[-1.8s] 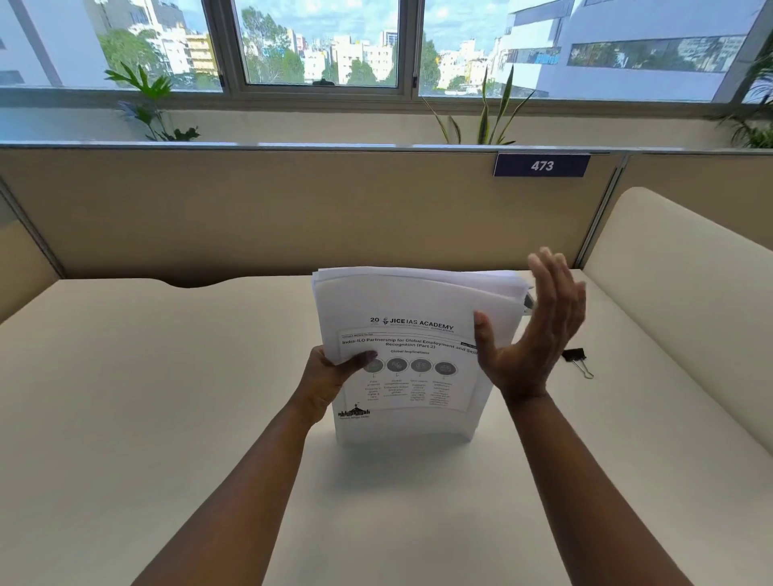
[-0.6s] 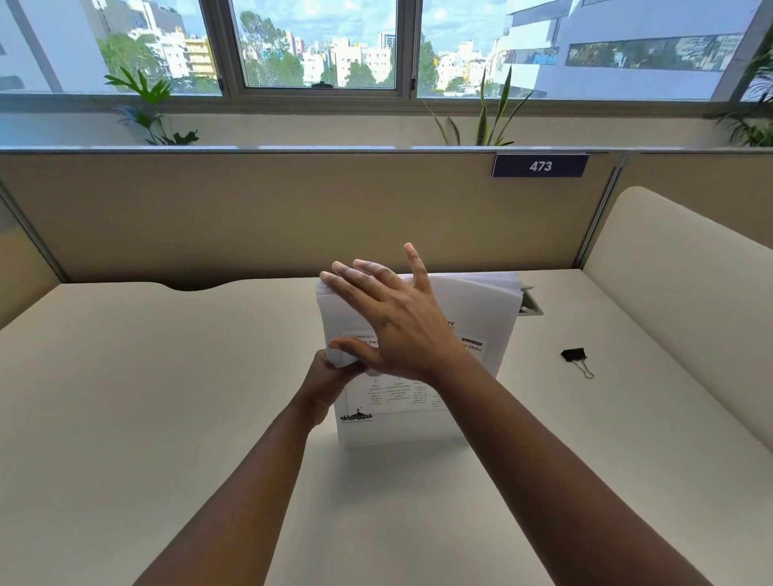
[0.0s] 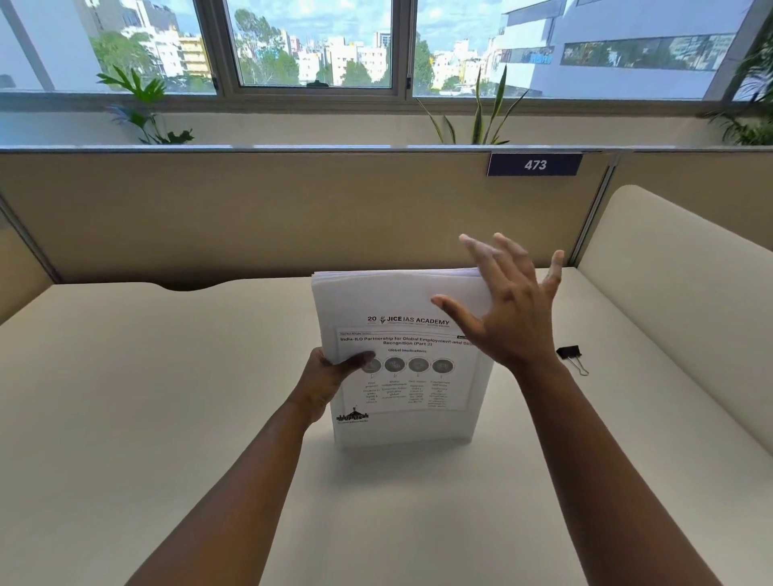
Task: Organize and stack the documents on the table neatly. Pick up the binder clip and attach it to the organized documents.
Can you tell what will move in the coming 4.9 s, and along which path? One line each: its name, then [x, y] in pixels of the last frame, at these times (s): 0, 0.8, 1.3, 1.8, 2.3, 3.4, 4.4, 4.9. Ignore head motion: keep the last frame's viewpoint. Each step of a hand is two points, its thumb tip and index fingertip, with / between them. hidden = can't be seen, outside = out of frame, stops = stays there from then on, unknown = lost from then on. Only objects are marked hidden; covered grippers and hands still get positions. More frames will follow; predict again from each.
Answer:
stack of white printed papers: [407, 362] [404, 354] [406, 355] [409, 357] [403, 358] [412, 413] [411, 421] [411, 421]
left hand: [377, 358]/[374, 341] [370, 354]/[377, 351] [377, 372]/[377, 356] [373, 371]/[373, 361] [369, 368]/[364, 360] [362, 434]/[356, 430] [428, 382]/[409, 352] [445, 392]/[422, 360]
right hand: [432, 291]/[466, 238] [441, 374]/[458, 402] [434, 381]/[442, 382] [438, 382]/[444, 384] [438, 375]/[445, 374] [469, 408]/[468, 419] [529, 380]/[520, 378] [564, 368]/[569, 354]

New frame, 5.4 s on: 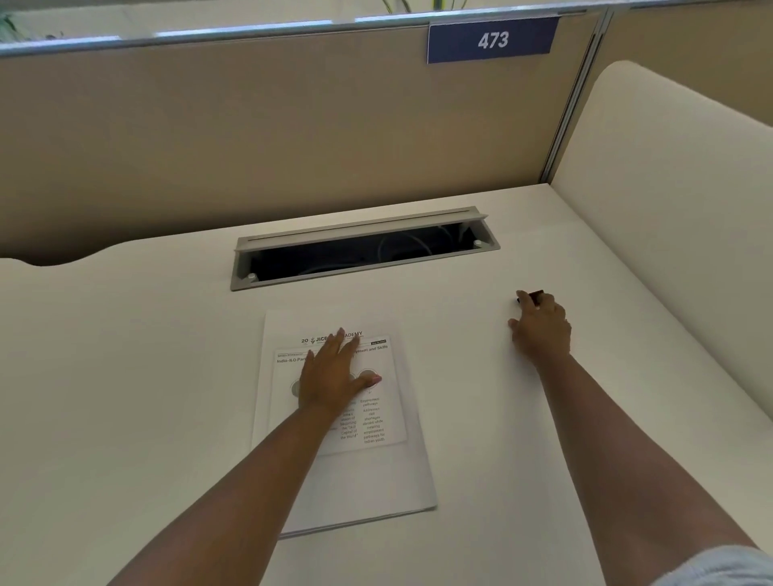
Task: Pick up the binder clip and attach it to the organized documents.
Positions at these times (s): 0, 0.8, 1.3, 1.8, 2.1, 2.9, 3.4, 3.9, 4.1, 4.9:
black binder clip: [535, 297] [501, 315] [417, 325] [364, 349] [326, 350] [281, 362] [279, 364] [280, 366] [282, 367] [310, 375]
left hand: [379, 370]/[354, 330] [380, 370]/[354, 327] [398, 350]/[400, 351] [361, 374]/[365, 380] [337, 368]/[335, 376] [294, 373]/[295, 391] [298, 389]/[303, 393] [300, 388]/[302, 393] [300, 389]/[302, 394] [290, 379]/[303, 394]
right hand: [515, 320]/[525, 293] [496, 322]/[494, 308] [409, 326]/[413, 320] [357, 352]/[365, 344] [343, 383]/[346, 381] [307, 389]/[309, 396] [310, 388]/[312, 389] [307, 391]/[311, 390] [311, 396]/[313, 391] [340, 366]/[335, 375]

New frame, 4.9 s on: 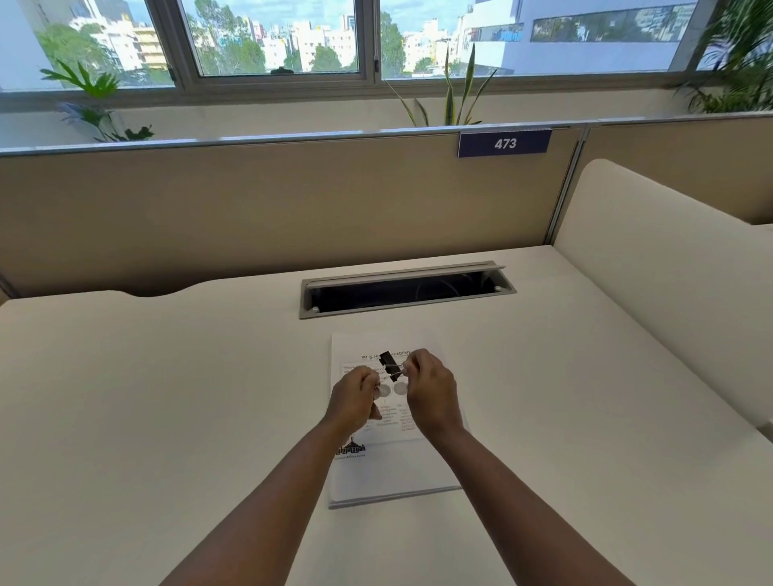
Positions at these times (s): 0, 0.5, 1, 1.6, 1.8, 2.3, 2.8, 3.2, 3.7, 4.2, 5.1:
stack of white printed papers: [394, 411] [394, 411] [394, 411] [394, 411] [394, 411] [394, 411] [394, 411] [394, 411] [394, 409] [394, 408] [378, 409]
black binder clip: [390, 366] [396, 368] [400, 368] [386, 372] [384, 373] [414, 373] [475, 374] stops
left hand: [371, 372]/[381, 383] [374, 370]/[380, 385] [387, 365]/[390, 379] [389, 367]/[393, 363] [384, 368]/[390, 367] [396, 376]/[398, 375] [348, 387]/[323, 380] [327, 388]/[315, 382] [325, 394]/[316, 385] [347, 384]/[335, 397] [341, 363]/[342, 358]
right hand: [412, 360]/[406, 369] [421, 353]/[411, 357] [412, 364]/[407, 371] [404, 357]/[399, 364] [391, 359]/[395, 357] [418, 369]/[423, 371] [483, 374]/[495, 390] [482, 361]/[501, 360] [428, 405]/[457, 391] [428, 406]/[455, 391] [440, 346]/[457, 335]

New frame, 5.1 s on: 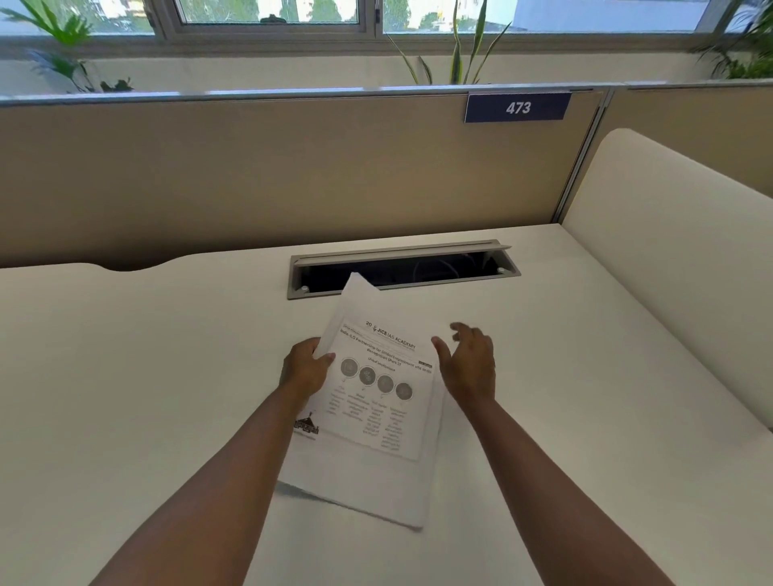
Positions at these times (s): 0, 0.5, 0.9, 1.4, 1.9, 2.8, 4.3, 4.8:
stack of white printed papers: [370, 399] [344, 420] [331, 437] [338, 432] stops
black binder clip: [481, 372] [481, 372] [481, 372] [481, 372] [480, 375] [453, 363] [439, 349] [437, 346]
left hand: [329, 351]/[331, 345] [342, 352]/[343, 356] [389, 344]/[380, 345] [402, 343]/[391, 350] [397, 342]/[390, 349] [406, 348]/[399, 352] stops
right hand: [438, 336]/[457, 323] [426, 351]/[426, 371] [415, 369]/[416, 394] [425, 367]/[424, 388] [485, 341]/[492, 342] [452, 351]/[455, 360] [434, 358]/[445, 347] [434, 348]/[443, 344]

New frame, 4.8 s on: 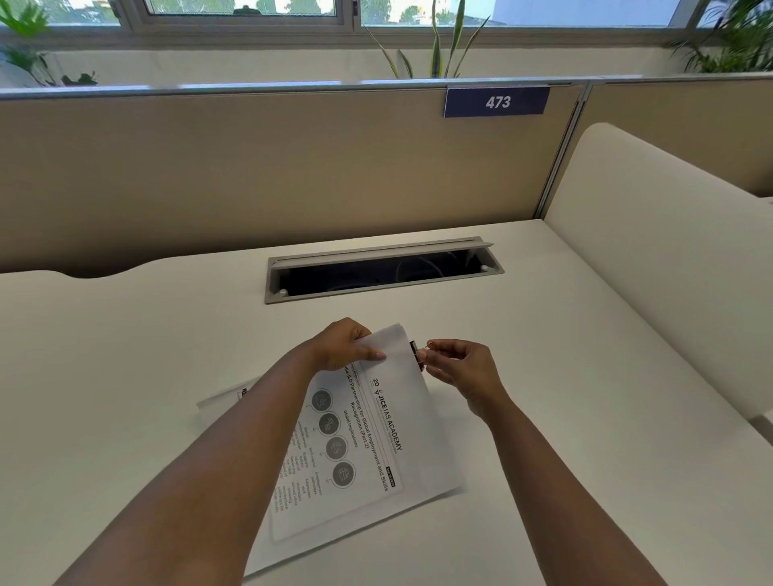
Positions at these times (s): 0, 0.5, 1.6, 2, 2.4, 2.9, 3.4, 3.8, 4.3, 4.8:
stack of white printed papers: [313, 443] [311, 447] [319, 450] [318, 445] [319, 428] [342, 373] [367, 348] [365, 345] [340, 330] [272, 326]
black binder clip: [418, 354] [429, 347] [414, 345] [410, 340] [387, 308] [312, 235] [300, 233] [298, 229] [261, 223] [193, 222]
left hand: [383, 354]/[374, 358] [384, 355]/[375, 362] [398, 362]/[392, 365] [395, 355]/[390, 358] [375, 328]/[368, 333] [318, 265]/[318, 272] [307, 316]/[314, 321] [309, 356]/[319, 346] [301, 380]/[302, 362] [215, 395]/[225, 374]
right hand: [417, 353]/[426, 348] [444, 334]/[443, 340] [427, 333]/[428, 339] [426, 327]/[416, 333] [461, 319]/[435, 337] [388, 405]/[390, 384] [420, 369]/[413, 365] [421, 359]/[416, 352] [404, 383]/[403, 368] [322, 367]/[332, 347]

